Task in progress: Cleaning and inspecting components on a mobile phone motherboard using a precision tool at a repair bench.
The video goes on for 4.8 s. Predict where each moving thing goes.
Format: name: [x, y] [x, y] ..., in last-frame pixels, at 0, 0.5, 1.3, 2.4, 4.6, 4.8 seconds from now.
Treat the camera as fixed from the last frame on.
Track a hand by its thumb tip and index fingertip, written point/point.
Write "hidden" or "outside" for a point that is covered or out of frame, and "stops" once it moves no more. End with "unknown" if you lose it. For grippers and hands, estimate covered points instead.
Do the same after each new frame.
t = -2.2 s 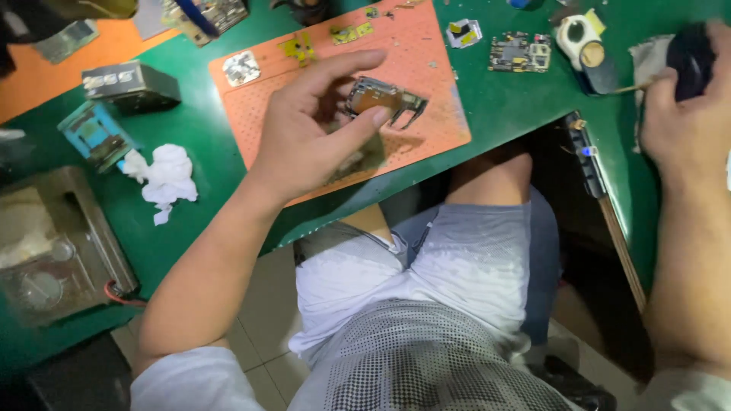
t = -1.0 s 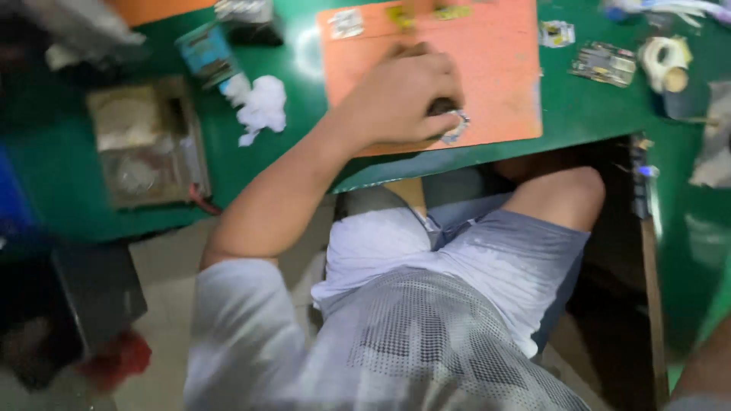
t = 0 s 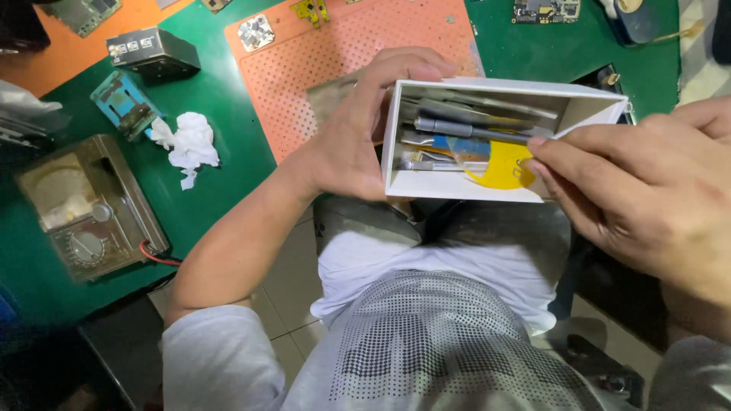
white cardboard box of tools: [503, 139] [498, 154] [505, 148] [516, 165] hidden hidden
left hand: [439, 191]/[432, 76] [445, 195]/[449, 102] [462, 187]/[468, 104] [462, 208]/[480, 121] [418, 86]/[429, 27] [431, 110]/[436, 47]
right hand: [533, 165]/[532, 137] [532, 122]/[531, 139] [468, 210]/[449, 163] [448, 238]/[444, 206] outside [545, 94]/[520, 50]

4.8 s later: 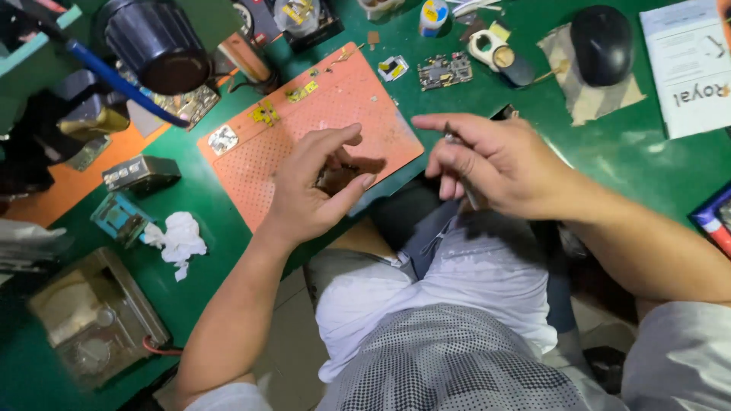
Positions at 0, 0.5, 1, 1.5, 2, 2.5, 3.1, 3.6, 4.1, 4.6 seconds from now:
silver precision knife: [463, 171] [398, 191] [421, 185] [461, 135] [532, 29] [475, 13] [505, 34] [509, 113] [487, 120] [466, 126]
small gray sandpaper scrap: [472, 29] [472, 29] [472, 29] [472, 29] [472, 29] [472, 35] [472, 43] [459, 125] [459, 122] [452, 123]
left hand: [370, 174]/[358, 131] [390, 196]/[358, 123] [347, 155]/[302, 99] [381, 194]/[378, 162] [363, 179]/[355, 178] [356, 178]/[349, 178] [356, 184]/[347, 183] [431, 175]/[449, 142] [439, 161]/[455, 133] [440, 162]/[453, 132]
right hand: [447, 149]/[423, 121] [404, 202]/[402, 194] [421, 199]/[419, 186] [442, 145]/[448, 126] [522, 39]/[532, 27] [478, 25]/[496, 13] [497, 51]/[514, 37] [500, 133]/[504, 107] [482, 145]/[469, 116] [485, 145]/[468, 119]

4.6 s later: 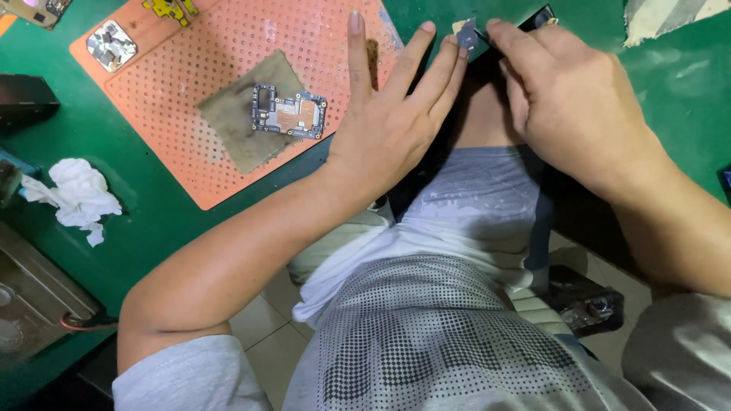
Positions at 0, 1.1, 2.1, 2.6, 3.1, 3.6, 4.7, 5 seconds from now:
silver precision knife: [484, 38] hidden [480, 29] [471, 34] [464, 38] [462, 41] [463, 47] [466, 38]
left hand: [441, 94]/[465, 48] [437, 96]/[463, 48] [435, 99]/[462, 48] [433, 100]/[462, 50] [434, 99]/[459, 50] [435, 97]/[458, 50] [420, 87]/[446, 43] [406, 82]/[444, 40]
right hand: [506, 71]/[489, 27] [514, 74]/[487, 31] [504, 71]/[487, 27] [502, 74]/[479, 31] [499, 73]/[475, 34] [501, 77]/[473, 38] [496, 91]/[472, 46] [491, 85]/[472, 44]

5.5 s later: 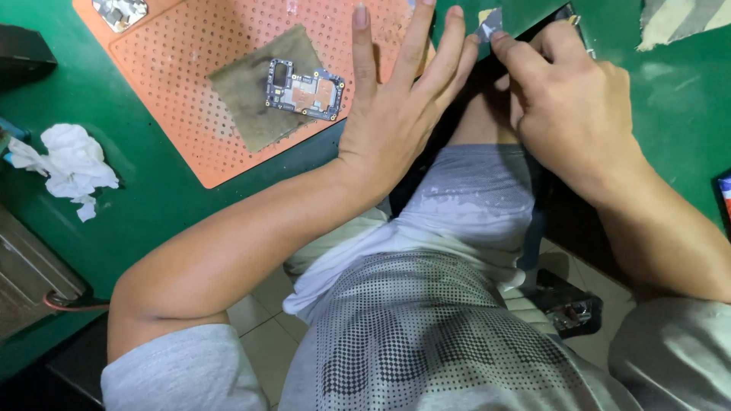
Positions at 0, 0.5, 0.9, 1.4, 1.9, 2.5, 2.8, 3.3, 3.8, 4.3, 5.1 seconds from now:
silver precision knife: [493, 30] [497, 27] [500, 24] [504, 31] hidden hidden hidden hidden [537, 21] [550, 12] [544, 76]
small gray sandpaper scrap: [489, 24] [486, 26] [493, 24] [489, 28] [487, 40] [497, 20] [496, 19] [497, 15] [498, 14] outside outside
left hand: [441, 79]/[474, 32] [439, 81]/[475, 31] [442, 86]/[476, 35] [437, 87]/[476, 36] [436, 85]/[472, 35] [438, 78]/[480, 29] [445, 74]/[488, 23] [442, 75]/[487, 21] [438, 80]/[495, 21] [490, 101]/[500, 63] [455, 31]/outside
right hand: [513, 81]/[497, 37] [512, 79]/[500, 35] [516, 80]/[502, 33] [526, 63]/[516, 20] [515, 66]/[504, 27] [527, 62]/[519, 16] [520, 65]/[512, 22] [518, 65]/[504, 26] [537, 43]/outside [542, 21]/outside [550, 88]/[556, 31]

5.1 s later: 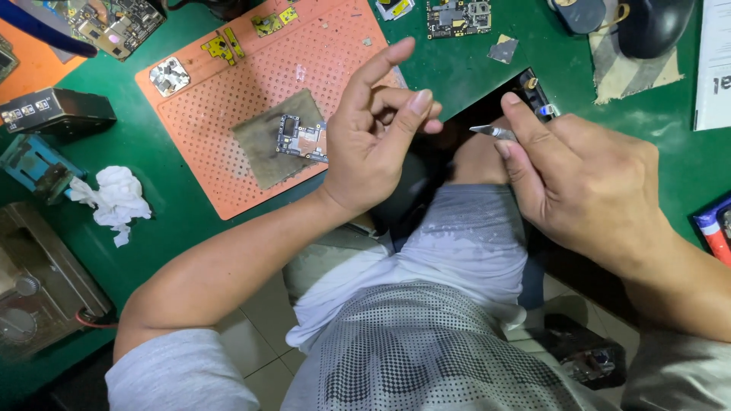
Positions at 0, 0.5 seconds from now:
silver precision knife: [500, 134] [552, 102]
left hand: [423, 103]/[406, 49] [436, 137]/[431, 89]
right hand: [506, 142]/[505, 99] [549, 125]/[556, 65]

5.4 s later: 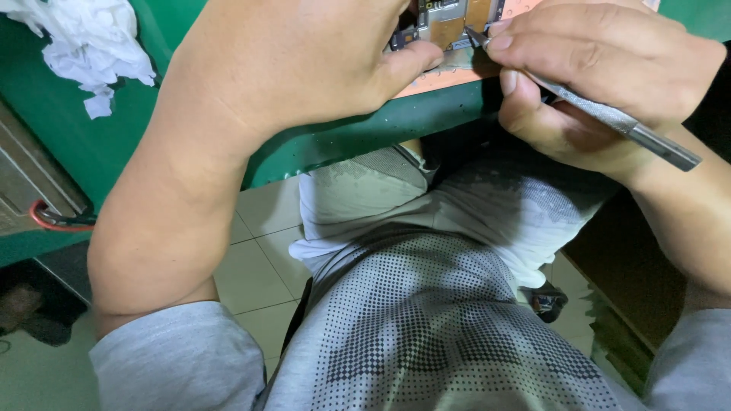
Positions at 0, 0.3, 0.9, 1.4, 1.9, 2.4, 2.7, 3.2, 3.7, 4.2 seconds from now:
phone motherboard with copper shield: hidden [451, 21] [485, 11] [472, 4] [469, 8] [466, 9] [469, 7] [470, 3] outside outside
silver precision knife: [583, 100] [638, 104] [577, 139] [538, 120] [536, 120] [533, 119] [541, 119] [544, 126] [543, 123] [556, 119]
right hand: [505, 70]/[496, 53] [546, 70]/[540, 50] [530, 126]/[523, 67] [501, 105]/[495, 58] [496, 104]/[492, 57] [497, 98]/[493, 52] [506, 109]/[495, 54] [508, 108]/[488, 63] [502, 88]/[487, 55] [513, 107]/[497, 53]

